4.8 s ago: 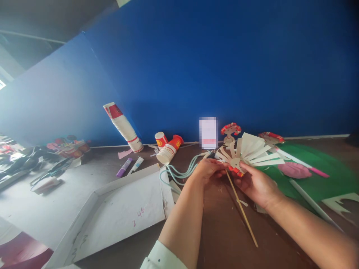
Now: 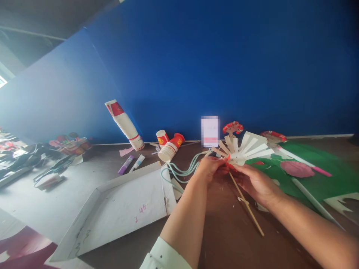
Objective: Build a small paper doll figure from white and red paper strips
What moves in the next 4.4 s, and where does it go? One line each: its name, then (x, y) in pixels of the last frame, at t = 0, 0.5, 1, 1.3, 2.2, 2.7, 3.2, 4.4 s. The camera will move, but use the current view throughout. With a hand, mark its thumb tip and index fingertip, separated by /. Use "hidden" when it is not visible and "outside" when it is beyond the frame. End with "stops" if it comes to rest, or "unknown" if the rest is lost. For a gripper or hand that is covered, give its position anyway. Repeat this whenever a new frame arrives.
white and red paper cup cut into strips: (238, 155) (236, 154) (233, 156) (235, 159) (237, 161) (237, 162) (235, 157) (236, 156)
thin wooden stick: (246, 203) (248, 198) (250, 199) (245, 202) (237, 225) (238, 223) (236, 219) (236, 199)
left hand: (229, 157)/(227, 161) (224, 158)/(224, 163) (228, 155)/(222, 163) (223, 156)/(220, 161) (236, 153)/(226, 151) (227, 156)/(228, 154) (219, 155)/(220, 156) (222, 161)/(224, 162)
right hand: (232, 163)/(227, 161) (224, 173)/(223, 167) (222, 175)/(219, 168) (223, 177)/(220, 175) (218, 189)/(211, 190) (216, 191)/(210, 188) (219, 189)/(212, 184) (222, 171)/(218, 166)

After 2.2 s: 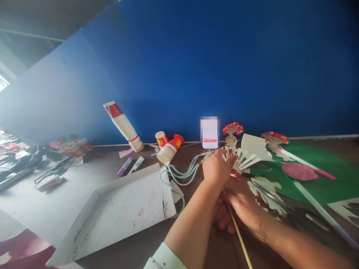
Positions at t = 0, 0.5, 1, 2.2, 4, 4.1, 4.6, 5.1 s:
white and red paper cup cut into strips: (237, 164) (237, 164) (235, 159) (236, 158) (241, 154) stops
thin wooden stick: (237, 230) (237, 228) (235, 223) (236, 202) (239, 202) (240, 202) (244, 204) (245, 204)
left hand: (236, 155)/(226, 153) (226, 158)/(227, 155) (218, 157)/(220, 157) (221, 163)/(223, 164) (220, 163)/(219, 165) (220, 163)/(220, 165) (224, 161)/(218, 164) unknown
right hand: (217, 192)/(211, 193) (215, 194)/(209, 190) (218, 192)/(212, 187) (221, 173)/(218, 168) (223, 174)/(221, 164) stops

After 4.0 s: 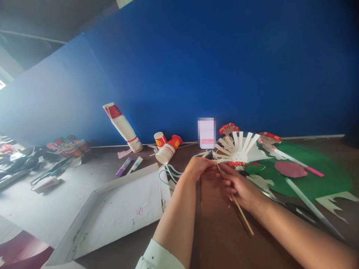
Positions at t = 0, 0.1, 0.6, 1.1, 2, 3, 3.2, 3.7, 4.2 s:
white and red paper cup cut into strips: (237, 153) (237, 153) (237, 151) (237, 151) (227, 155) (229, 158) (231, 158) stops
thin wooden stick: (235, 200) (236, 199) (239, 201) (240, 201) (240, 202) (245, 205) (245, 204) (247, 206) (247, 207)
right hand: (219, 172)/(217, 163) (220, 172)/(218, 162) (222, 173)/(218, 162) (220, 172)/(217, 162) (221, 169)/(218, 162) (223, 165)/(224, 165) stops

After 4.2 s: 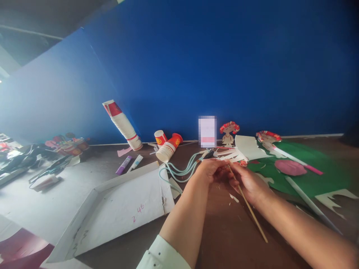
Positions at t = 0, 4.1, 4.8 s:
thin wooden stick: (248, 204) (252, 216) (256, 218)
right hand: (226, 162)/(228, 163) (226, 169)/(225, 174) (229, 171)/(227, 172)

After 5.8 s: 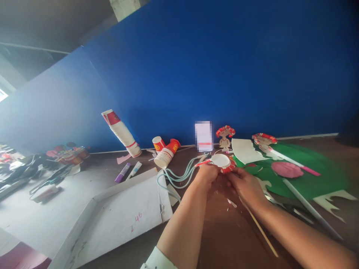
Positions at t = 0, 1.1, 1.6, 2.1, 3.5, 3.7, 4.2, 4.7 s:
white and red paper cup cut into strips: (221, 161) (229, 162) (228, 162) (226, 161) (232, 155) (239, 157) (244, 159) (244, 160)
thin wooden stick: (256, 220) (247, 215) (246, 215) (241, 210) (234, 209) (232, 210) (234, 209) (236, 211)
left hand: (226, 170)/(223, 169) (230, 166)/(227, 168) (230, 167)/(228, 169) (224, 167)/(224, 170) (224, 163)/(223, 166) (223, 163)/(224, 166) (224, 166)/(223, 170) (224, 167)/(224, 171)
right hand: (226, 170)/(224, 172) (224, 170)/(224, 169) (223, 172)/(226, 170) (224, 171)/(223, 170) (228, 162)/(215, 166) (231, 161)/(219, 164) (229, 168)/(233, 163) (227, 169)/(234, 163)

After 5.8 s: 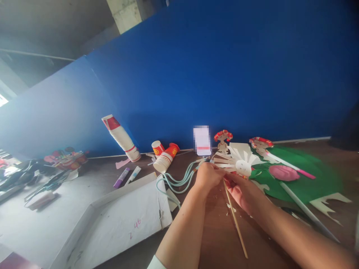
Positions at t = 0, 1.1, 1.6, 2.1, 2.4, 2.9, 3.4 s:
thin wooden stick: (235, 218) (228, 217) stops

